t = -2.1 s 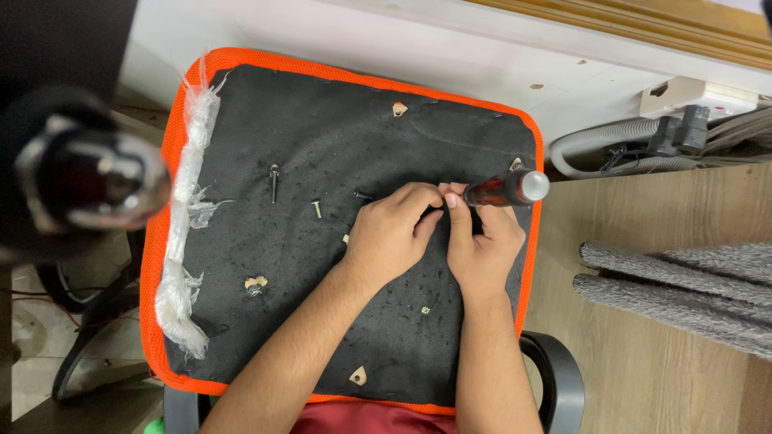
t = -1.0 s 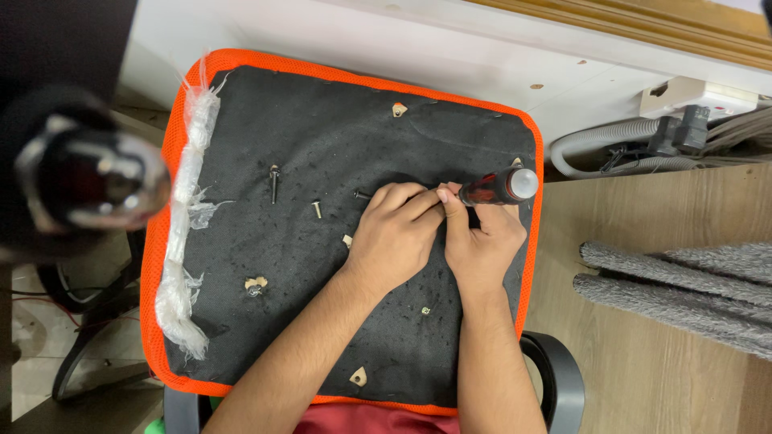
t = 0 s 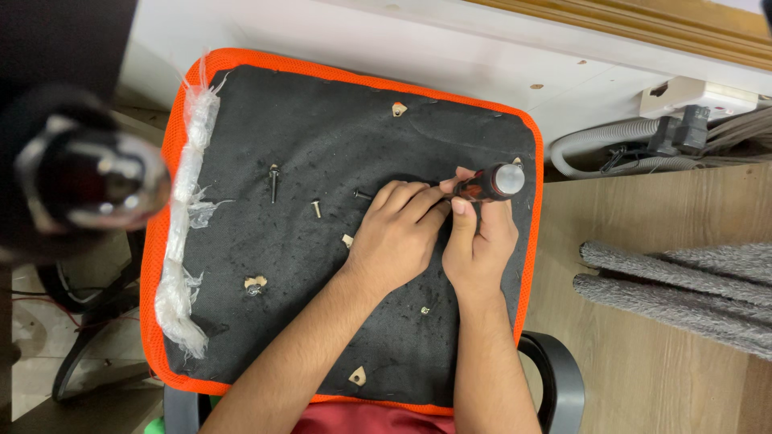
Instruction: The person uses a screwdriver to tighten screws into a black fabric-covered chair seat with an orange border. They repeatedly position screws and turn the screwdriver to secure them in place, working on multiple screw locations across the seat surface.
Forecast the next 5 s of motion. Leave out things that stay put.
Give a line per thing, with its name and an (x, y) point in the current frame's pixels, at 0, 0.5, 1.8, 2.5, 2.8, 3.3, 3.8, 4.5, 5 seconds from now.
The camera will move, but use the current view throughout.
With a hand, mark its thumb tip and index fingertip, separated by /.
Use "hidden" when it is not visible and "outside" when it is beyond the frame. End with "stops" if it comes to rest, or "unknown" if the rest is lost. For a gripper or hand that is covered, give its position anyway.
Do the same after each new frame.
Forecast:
red and black screwdriver with silver cap: (482, 186) (492, 191) (488, 194) (495, 204) (489, 197) (504, 191) (495, 196) (499, 203) (485, 194)
left hand: (438, 218)/(443, 203) (439, 219)/(445, 204) (441, 222)/(446, 205) (444, 241)/(454, 206) (437, 240)/(447, 198) (431, 240)/(449, 187) (436, 243)/(447, 191) (441, 250)/(451, 187) (437, 250)/(448, 189)
right hand: (460, 194)/(461, 179) (459, 192)/(470, 181) (452, 195)/(470, 180) (456, 201)/(475, 179) (450, 197)/(463, 179) (474, 199)/(516, 165) (523, 218)/(485, 183) (546, 220)/(487, 193) (514, 206)/(482, 179)

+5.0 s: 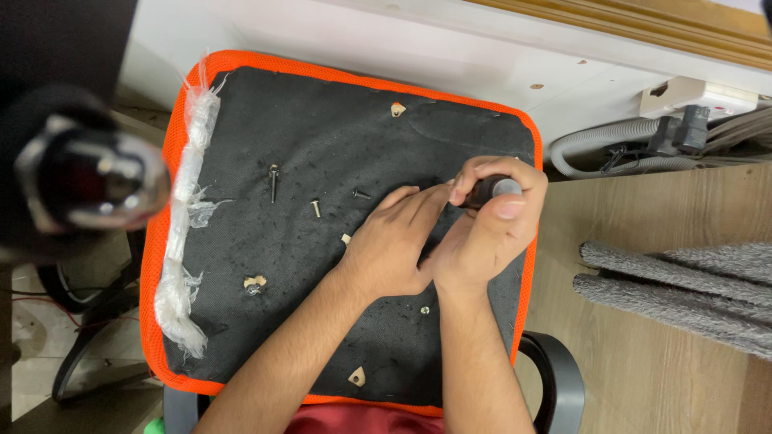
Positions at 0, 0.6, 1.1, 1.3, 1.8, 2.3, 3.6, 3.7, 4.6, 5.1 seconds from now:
red and black screwdriver with silver cap: (485, 193) (493, 190) (484, 189) (485, 196) (494, 188) (491, 201) (511, 201) (503, 202) (487, 199) (489, 199)
right hand: (514, 205)/(482, 179) (551, 185)/(488, 176) (518, 186)/(490, 173) (507, 195)/(501, 167) (537, 198)/(484, 161) (537, 213)/(513, 192) (547, 180)/(504, 191) (540, 177)/(497, 189) (537, 215)/(489, 180) (518, 221)/(509, 189)

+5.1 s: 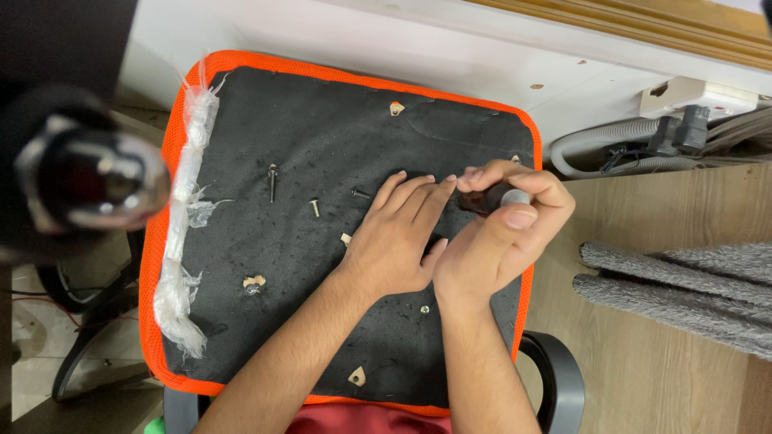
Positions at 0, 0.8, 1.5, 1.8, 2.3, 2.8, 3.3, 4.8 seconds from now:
red and black screwdriver with silver cap: (487, 199) (480, 200) (487, 198) (502, 199) (491, 200) (506, 201) (490, 193) (491, 188)
right hand: (516, 221)/(508, 189) (508, 223)/(506, 183) (519, 206)/(509, 183) (550, 208)/(493, 187) (538, 191)/(486, 196) (547, 177)/(489, 203) (532, 202)/(492, 181) (524, 205)/(499, 164)

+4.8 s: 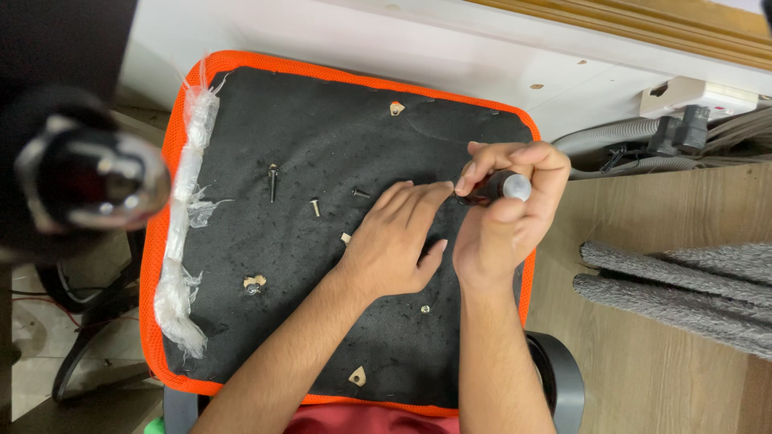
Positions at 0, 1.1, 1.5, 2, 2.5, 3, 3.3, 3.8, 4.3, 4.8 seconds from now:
red and black screwdriver with silver cap: (491, 188) (473, 202) (479, 187) (484, 191) (477, 187) (488, 191) (488, 181) (488, 183) (482, 195) (497, 183)
left hand: (440, 244)/(445, 185) (441, 250)/(449, 209) (442, 247)/(450, 202) (438, 247)/(448, 208) (440, 248)/(448, 204) (438, 247)/(447, 206) (439, 249)/(449, 205) (440, 248)/(447, 206) (437, 246)/(443, 209) (438, 246)/(446, 202)
right hand: (524, 205)/(499, 164) (441, 196)/(456, 195) (445, 193)/(452, 189) (448, 196)/(444, 190) (446, 192)/(456, 192) (447, 195)/(443, 187) (449, 193)/(449, 192) (444, 192)/(451, 190) (445, 193)/(445, 187) (448, 192)/(458, 196)

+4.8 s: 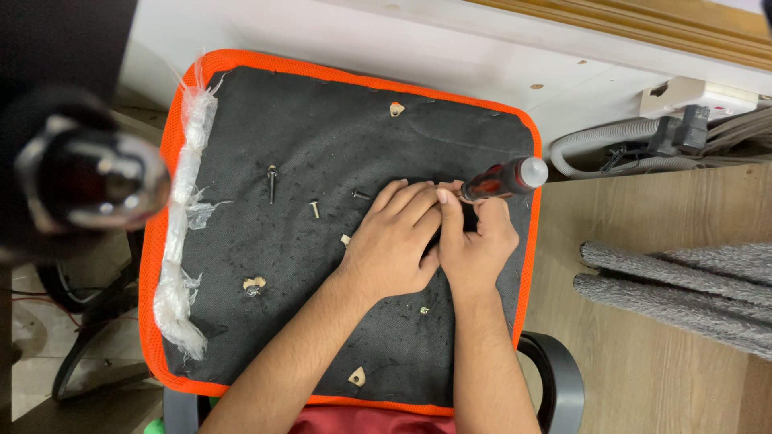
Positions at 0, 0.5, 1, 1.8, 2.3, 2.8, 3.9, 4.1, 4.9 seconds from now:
red and black screwdriver with silver cap: (496, 182) (502, 174) (493, 177) (488, 180) (486, 194) (498, 185) (495, 187) (511, 183) (487, 195)

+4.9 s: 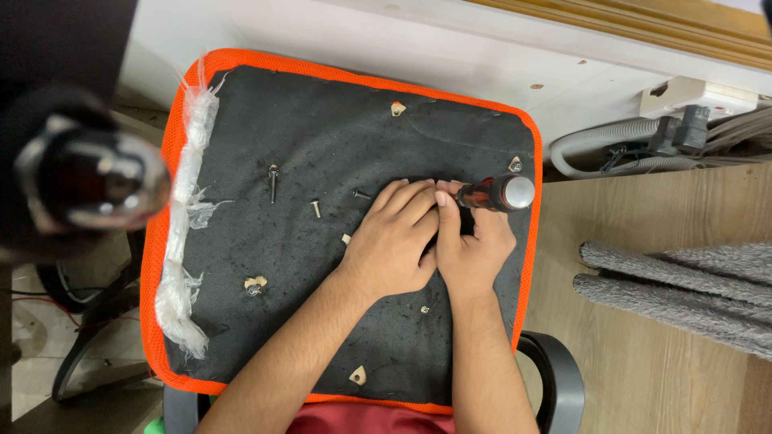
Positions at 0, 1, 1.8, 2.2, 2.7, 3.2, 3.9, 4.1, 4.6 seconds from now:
red and black screwdriver with silver cap: (489, 194) (508, 194) (507, 194) (480, 182) (479, 178) (499, 182) (495, 182) (495, 188) (518, 182)
right hand: (441, 195)/(448, 190) (446, 193)/(468, 186) (447, 188)/(446, 184) (443, 191)/(440, 191) (447, 190)/(457, 197) (451, 185)/(456, 191) (451, 192)/(453, 186) (450, 192)/(460, 192) (454, 193)/(465, 185)

